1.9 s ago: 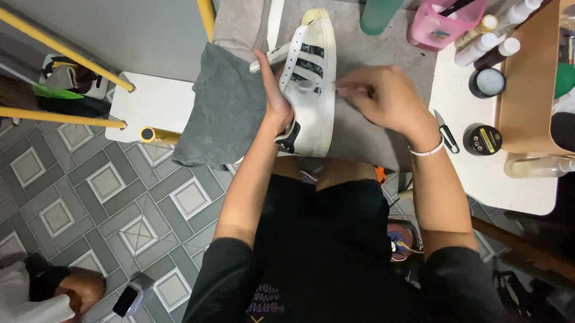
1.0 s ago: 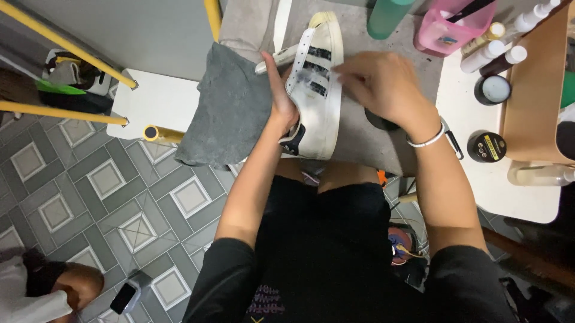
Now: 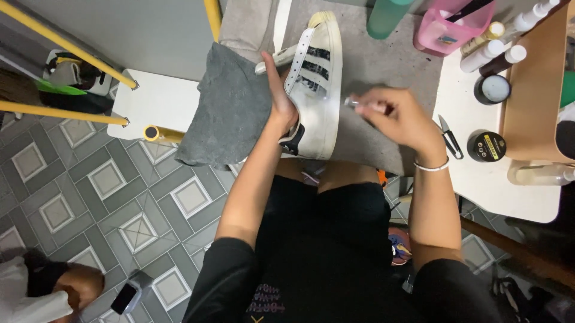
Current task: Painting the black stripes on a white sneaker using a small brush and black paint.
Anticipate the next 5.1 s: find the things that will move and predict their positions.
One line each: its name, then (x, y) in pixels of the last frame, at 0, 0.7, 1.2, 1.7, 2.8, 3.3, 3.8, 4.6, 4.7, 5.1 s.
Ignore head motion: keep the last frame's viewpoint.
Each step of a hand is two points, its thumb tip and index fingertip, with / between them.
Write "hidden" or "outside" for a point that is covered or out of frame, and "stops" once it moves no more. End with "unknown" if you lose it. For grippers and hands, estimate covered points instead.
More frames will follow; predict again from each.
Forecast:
small white-handled brush: (361, 105) (331, 68) (331, 80) (334, 65) (463, 29) hidden hidden (340, 60) (341, 47) (345, 27)
right hand: (357, 109)/(353, 108) (337, 76)/(327, 74) (344, 73)/(335, 73) (343, 73)/(336, 73) (458, 37)/(450, 36) unknown

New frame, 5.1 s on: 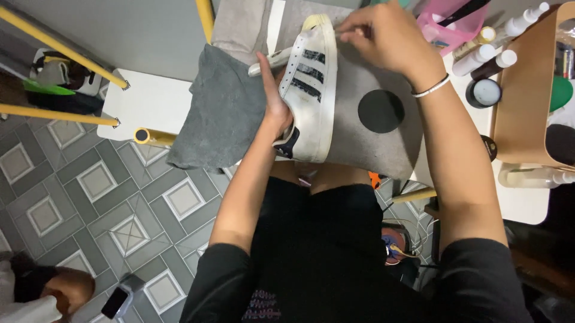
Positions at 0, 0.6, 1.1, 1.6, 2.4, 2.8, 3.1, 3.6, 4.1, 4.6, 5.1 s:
small white-handled brush: (338, 30) (344, 44) (354, 47) (339, 32) (329, 68) (319, 90) (324, 63) (326, 70) (331, 74) (340, 70) (350, 51)
left hand: (257, 58)/(304, 51) (258, 60)/(306, 54) (258, 59)/(303, 52) (258, 59)/(302, 51) (257, 61)/(306, 56) (252, 63)/(302, 55) (251, 63)/(302, 54) (254, 62)/(307, 54) (255, 59)/(303, 75) (255, 59)/(291, 83) (256, 58)/(291, 85)
right hand: (343, 40)/(333, 44) (353, 44)/(348, 46) (364, 47)/(365, 50) (347, 41)/(344, 45) (349, 59)/(330, 71) (331, 77)/(323, 82) (331, 75)/(324, 75) (334, 76)/(328, 78) (343, 66)/(336, 70) (358, 66)/(349, 69) (357, 66)/(353, 65)

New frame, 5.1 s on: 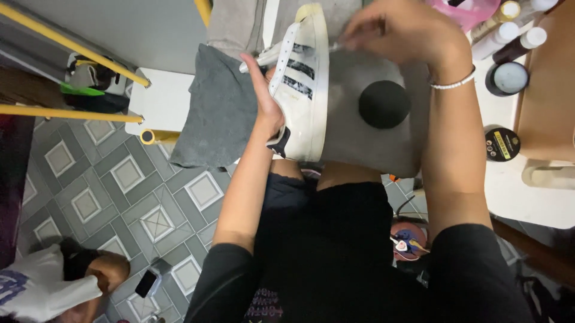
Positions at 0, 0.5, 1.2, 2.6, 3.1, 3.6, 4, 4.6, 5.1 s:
small white-handled brush: (340, 45) (338, 55) (328, 28) (324, 29) (328, 21) (322, 35) (322, 30) (318, 44) (314, 55)
left hand: (243, 59)/(280, 84) (244, 59)/(289, 72) (245, 57)/(291, 66) (246, 57)/(292, 62) (246, 57)/(293, 63) (245, 57)/(294, 58) (246, 58)/(296, 55) (245, 58)/(293, 60) (244, 58)/(297, 56)
right hand: (347, 61)/(343, 59) (356, 45)/(348, 47) (346, 23)/(337, 26) (336, 23)/(331, 24) (340, 25)/(336, 26) (343, 33)/(336, 40) (333, 38)/(328, 43) (330, 44)/(326, 49) (321, 64)/(316, 69)

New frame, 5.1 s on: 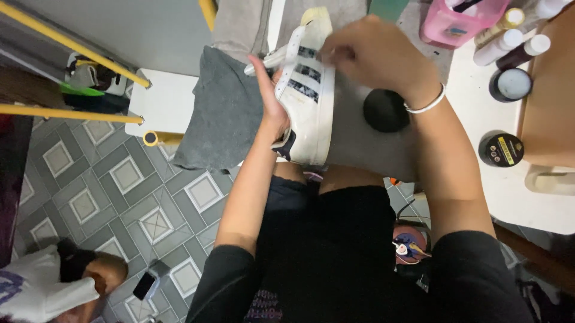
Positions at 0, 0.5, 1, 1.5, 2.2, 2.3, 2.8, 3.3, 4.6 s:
small white-handled brush: (321, 57) (321, 73) (321, 67) (326, 82) (327, 66) (327, 70) (332, 54) (338, 57) (345, 52)
left hand: (249, 59)/(302, 57) (249, 59)/(301, 56) (248, 60)/(303, 54) (247, 59)/(299, 57) (249, 59)/(298, 62) (248, 59)/(295, 67) stops
right hand: (328, 66)/(322, 71) (323, 75)/(320, 77) (330, 69)/(325, 70) (335, 76)/(330, 74) (339, 74)/(331, 77) (346, 66)/(332, 73) (343, 63)/(335, 68) (354, 60)/(343, 62) (365, 48)/(355, 52)

